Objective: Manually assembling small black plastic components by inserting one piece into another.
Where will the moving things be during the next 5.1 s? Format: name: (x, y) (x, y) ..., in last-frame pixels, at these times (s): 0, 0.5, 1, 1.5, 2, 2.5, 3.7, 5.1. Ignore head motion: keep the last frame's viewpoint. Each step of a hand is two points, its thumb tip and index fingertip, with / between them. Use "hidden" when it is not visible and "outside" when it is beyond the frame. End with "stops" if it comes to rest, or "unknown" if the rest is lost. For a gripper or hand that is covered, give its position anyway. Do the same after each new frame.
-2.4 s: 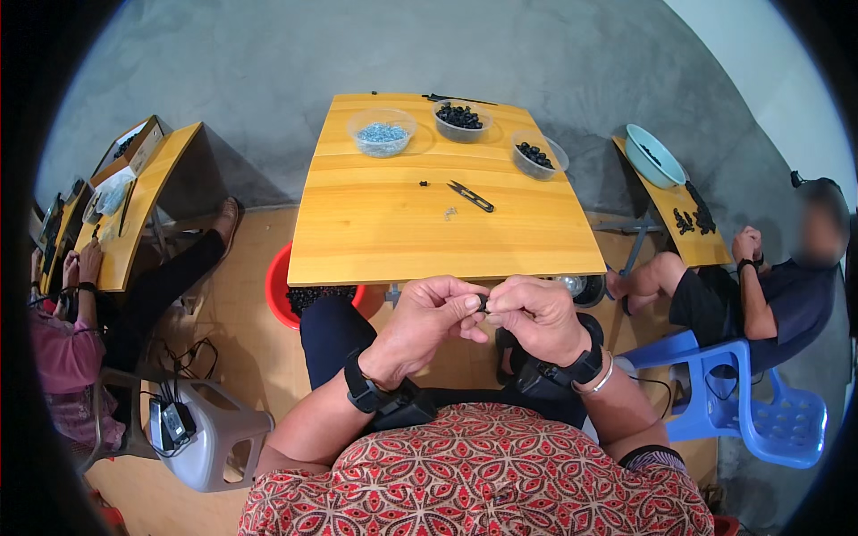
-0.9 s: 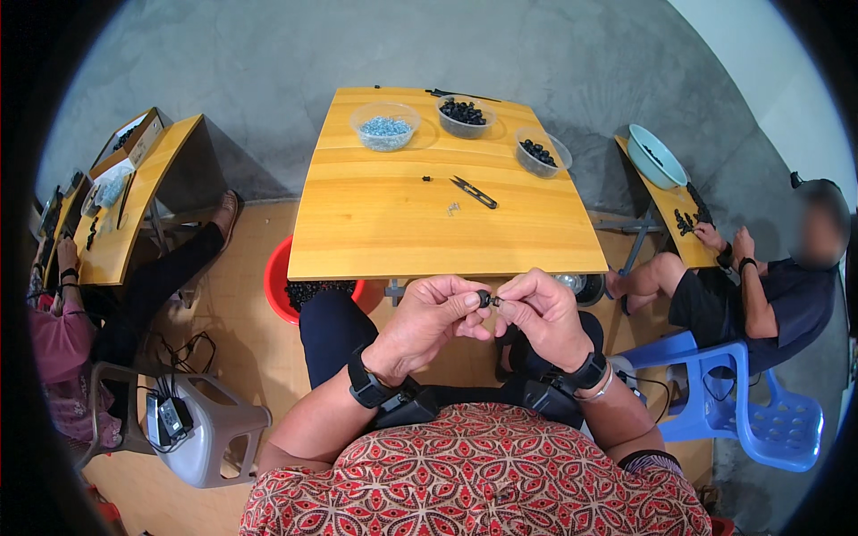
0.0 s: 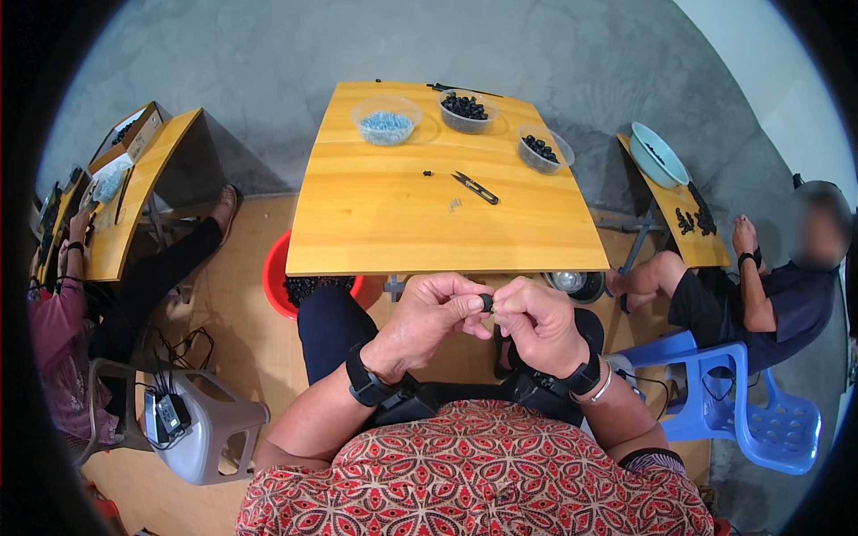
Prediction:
round black plastic shell: (485, 303) (486, 301) (486, 312) (484, 309) (483, 310) (486, 313) (481, 305) (499, 322)
small black plastic plunger: hidden hidden (495, 319) (494, 316) (491, 319) (494, 320) (492, 315) (504, 335)
left hand: (476, 301)/(490, 296) (476, 295)/(490, 295) (475, 310)/(490, 306) (472, 310)/(485, 304) (467, 303)/(487, 303) (473, 305)/(491, 318) (481, 310)/(489, 320) (535, 376)/(535, 306)
right hand: (499, 313)/(501, 316) (496, 308)/(501, 307) (493, 325)/(509, 321) (497, 322)/(511, 319) (492, 323)/(508, 321) (490, 330)/(479, 297) (480, 325)/(475, 288) (482, 350)/(489, 316)

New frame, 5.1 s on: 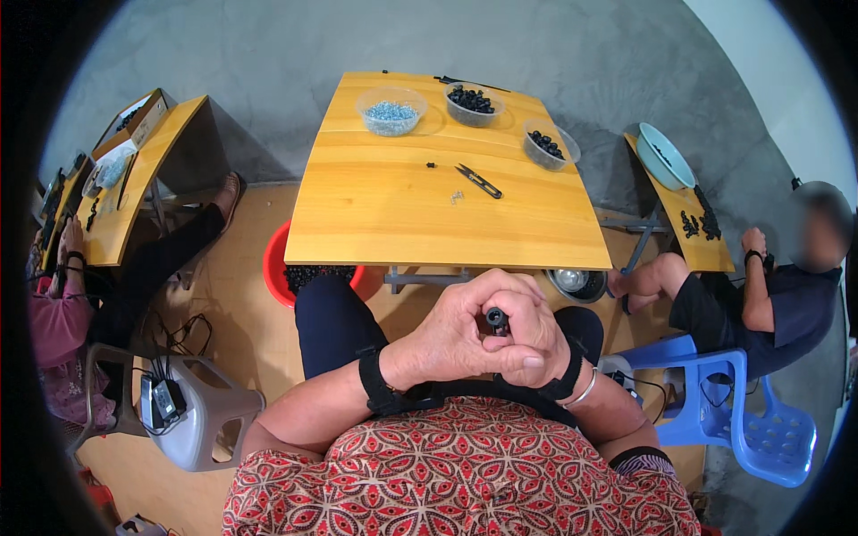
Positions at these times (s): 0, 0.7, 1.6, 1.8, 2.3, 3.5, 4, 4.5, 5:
round black plastic shell: (496, 318) (506, 290) (517, 285) (511, 303) (516, 320) (499, 270) (505, 281) (491, 268) hidden
small black plastic plunger: (501, 331) (510, 303) (520, 298) (512, 315) hidden (510, 267) (497, 274) hidden hidden
left hand: (531, 375)/(534, 303) (492, 297)/(503, 278) (498, 302)/(506, 289) (520, 373)/(520, 246) (559, 360)/(551, 303) (489, 271)/(492, 264) (490, 281)/(492, 275) (472, 260)/(477, 266) (423, 226)/(433, 231)
right hand: (479, 345)/(486, 311) (488, 315)/(498, 274) (496, 313)/(503, 273) (488, 331)/(498, 290) (493, 339)/(503, 309) (529, 271)/(519, 271) (509, 289)/(509, 279) (484, 276)/(487, 255) (561, 153)/(575, 142)

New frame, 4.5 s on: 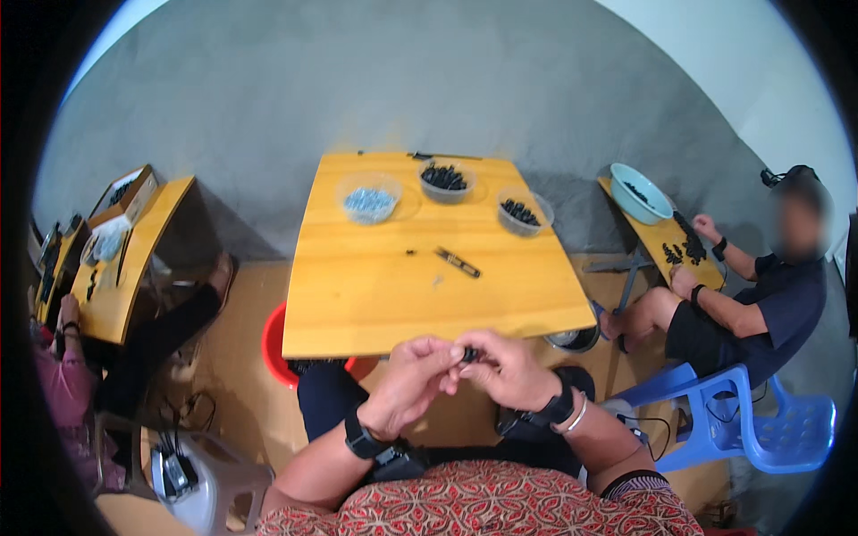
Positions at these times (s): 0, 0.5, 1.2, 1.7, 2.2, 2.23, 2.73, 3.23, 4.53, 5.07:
left hand: (451, 350)/(457, 354) (406, 315)/(416, 318) (290, 305)/(301, 304) (281, 350)/(283, 353) (314, 366)/(317, 368) (315, 368)/(317, 371) (312, 382)/(315, 384) (311, 384)/(314, 386) (399, 262)/(396, 262) (409, 262)/(404, 249)
right hand: (464, 363)/(464, 344) (532, 222)/(545, 207) (448, 300)/(452, 294) (480, 339)/(483, 304) (486, 352)/(492, 317) (486, 352)/(493, 317) (486, 348)/(492, 315) (484, 343)/(488, 312) (478, 330)/(481, 305) (480, 327)/(483, 301)

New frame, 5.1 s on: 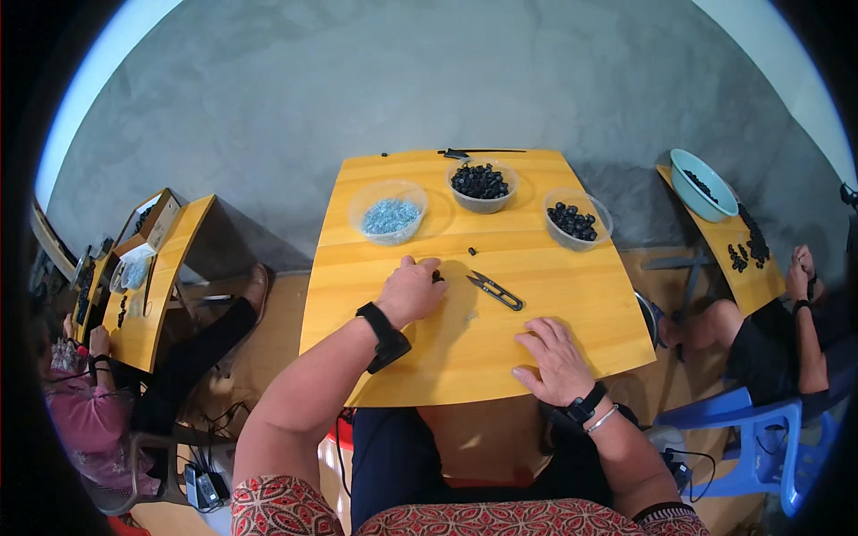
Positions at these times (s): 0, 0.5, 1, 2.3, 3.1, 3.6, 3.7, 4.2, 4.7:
handful of round black plastic shells: (437, 276) (431, 295) stops
handful of round black plastic shells: hidden hidden hidden hidden (303, 355) (425, 293) (416, 288) (416, 277) (416, 277)
left hand: (439, 289)/(434, 272) (262, 369)/(266, 372) (375, 381)/(383, 381) (296, 411)/(306, 407) (288, 334)/(299, 333) (429, 292)/(419, 283) (426, 295)/(418, 285) (412, 304)/(400, 257) (431, 375)/(379, 310)
right hand: (520, 371)/(526, 340) (528, 366)/(534, 323) (532, 375)/(533, 335) (527, 368)/(527, 332) (527, 354)/(532, 315) (424, 287)/(420, 275) (418, 288)/(414, 278) (489, 344)/(499, 295) (443, 365)/(442, 326)

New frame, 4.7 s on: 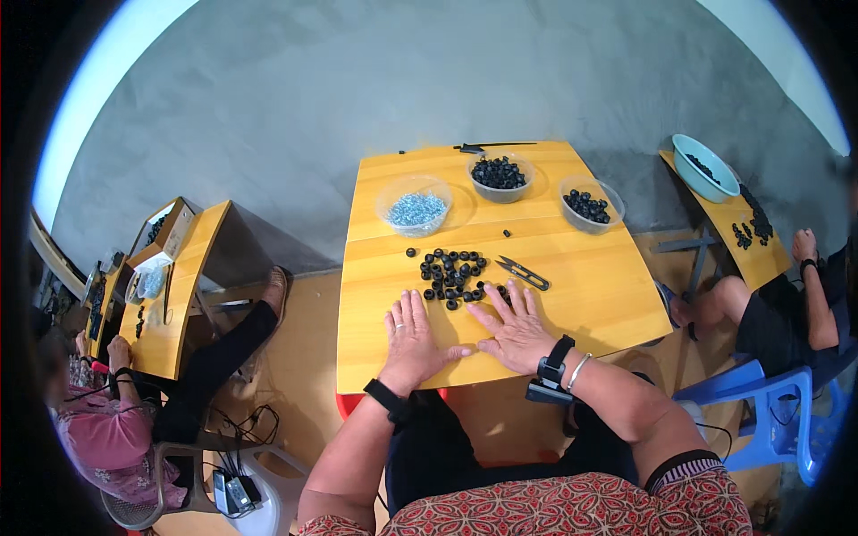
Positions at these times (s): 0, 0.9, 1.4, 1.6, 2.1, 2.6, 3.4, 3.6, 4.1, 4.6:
left hand: (463, 354)/(410, 296) (208, 201)/(290, 168) (357, 262)/(384, 243) (394, 272)/(363, 256) (407, 282)/(421, 279) (450, 301)/(454, 306) (441, 298)/(441, 286) stops
right hand: (475, 343)/(471, 306) (605, 362)/(577, 345) (446, 431)/(442, 386) (435, 432)/(430, 399) (444, 423)/(435, 398) (529, 305)/(529, 302) (463, 267)/(457, 264) (461, 274)/(456, 271) (458, 272)/(461, 269) (520, 248)/(521, 249)

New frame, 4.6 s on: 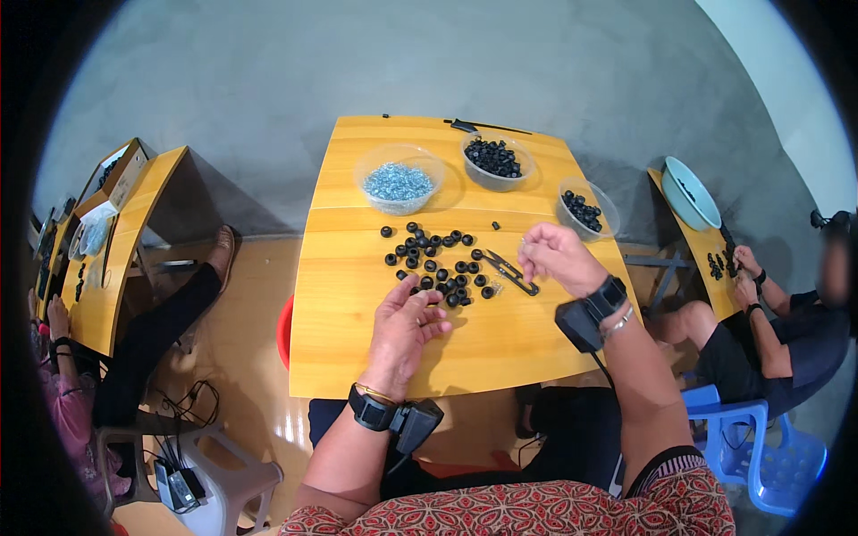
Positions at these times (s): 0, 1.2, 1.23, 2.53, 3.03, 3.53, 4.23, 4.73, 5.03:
round black plastic shell: hidden hidden hidden (483, 295) (481, 321) (483, 324) (493, 334) (501, 346) (496, 343)
small metal spring: hidden (524, 279) (525, 278) hidden hidden hidden (505, 336) (510, 350) hidden
left hand: (422, 297)/(420, 280) (473, 322)/(480, 317) (480, 328)/(487, 323) (466, 313)/(484, 312) (471, 325)/(492, 313) (476, 330)/(494, 317) (489, 345)/(498, 329) (494, 352)/(505, 345) (490, 346)/(498, 343)
right hand: (523, 252)/(523, 253) (534, 283)/(528, 278) (535, 283)/(528, 278) (492, 302)/(481, 286) (514, 323)/(501, 309) (523, 330)/(511, 320) (510, 338)/(514, 333) (509, 350)/(517, 342) (510, 345)/(513, 341)

